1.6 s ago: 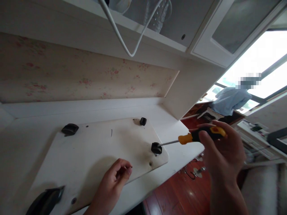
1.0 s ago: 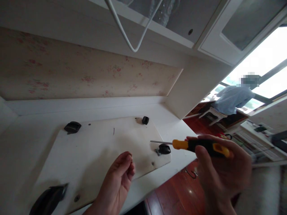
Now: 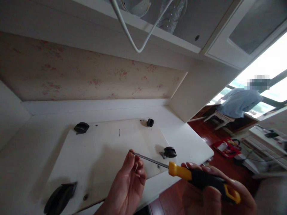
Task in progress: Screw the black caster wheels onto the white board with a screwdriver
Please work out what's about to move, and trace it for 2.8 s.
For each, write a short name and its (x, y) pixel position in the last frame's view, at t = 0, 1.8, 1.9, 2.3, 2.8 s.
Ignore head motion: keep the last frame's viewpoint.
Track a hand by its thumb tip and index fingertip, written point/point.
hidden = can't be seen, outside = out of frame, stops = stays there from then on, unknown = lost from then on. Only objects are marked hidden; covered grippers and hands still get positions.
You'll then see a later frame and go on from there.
yellow and black screwdriver: (188, 174) hidden (198, 188) (187, 147) (175, 142)
small dark screw: (133, 153) (135, 147) (146, 139) (164, 154) (162, 153)
left hand: (134, 154)/(133, 152) (136, 158)/(138, 153) (144, 163)/(144, 159) (128, 167)/(128, 164) (127, 167)/(129, 168)

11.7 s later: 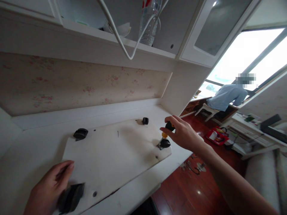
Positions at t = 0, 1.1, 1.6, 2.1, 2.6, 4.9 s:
yellow and black screwdriver: (167, 131) (166, 131) (164, 132) (167, 130) (186, 144) hidden
right hand: (163, 130)/(165, 124) (163, 133)/(163, 126) (157, 132)/(161, 125) (160, 129)/(164, 121) (197, 147)/(206, 138) unknown

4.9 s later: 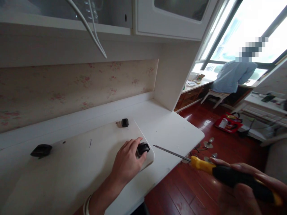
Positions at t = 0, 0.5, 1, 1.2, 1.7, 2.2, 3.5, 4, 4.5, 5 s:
yellow and black screwdriver: hidden (184, 149) (171, 134) (167, 132) (165, 129) (163, 130) (146, 126) (145, 131) (143, 133) (141, 133)
black caster wheel: (143, 149) (142, 146) (137, 150) (137, 151) stops
small dark screw: hidden (150, 147) (150, 142) (149, 140) hidden hidden hidden hidden hidden hidden
left hand: (143, 151)/(142, 140) (142, 143)/(145, 139) (139, 151)/(139, 145) (134, 156)/(138, 146) (134, 154)/(138, 146) (134, 155)/(137, 146) (131, 163)/(130, 148) (86, 195)/(89, 187) (82, 205)/(89, 201) (81, 207)/(88, 203)

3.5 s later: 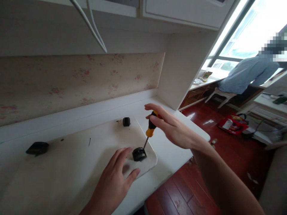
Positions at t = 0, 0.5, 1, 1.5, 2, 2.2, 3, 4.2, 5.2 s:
yellow and black screwdriver: (150, 130) (148, 134) (147, 136) (145, 137) (144, 140) (144, 139) (145, 140) (148, 136) (138, 139)
left hand: (132, 166)/(131, 150) (82, 200)/(86, 191) (77, 214)/(85, 208) outside/(84, 211) (84, 209)/(90, 206) (85, 208)/(90, 205) (84, 209)/(89, 208) outside/(84, 214) outside/(83, 214)
right hand: (149, 118)/(143, 109) (144, 123)/(147, 111) (139, 124)/(150, 116) (138, 128)/(146, 112) (136, 131)/(146, 115) (138, 131)/(148, 116) (140, 132)/(149, 111) (142, 132)/(152, 113) (133, 132)/(143, 116)

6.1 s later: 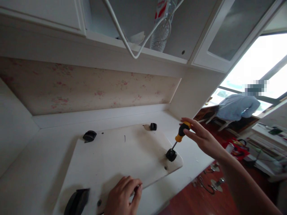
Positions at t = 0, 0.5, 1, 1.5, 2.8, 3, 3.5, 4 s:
left hand: (143, 186)/(142, 187) (143, 186)/(142, 188) (142, 186)/(142, 187) (142, 185)/(142, 187) (144, 188)/(144, 180) stops
right hand: (183, 130)/(180, 121) (184, 132)/(179, 121) (185, 130)/(182, 123) (181, 133)/(180, 123) (185, 132)/(185, 124) stops

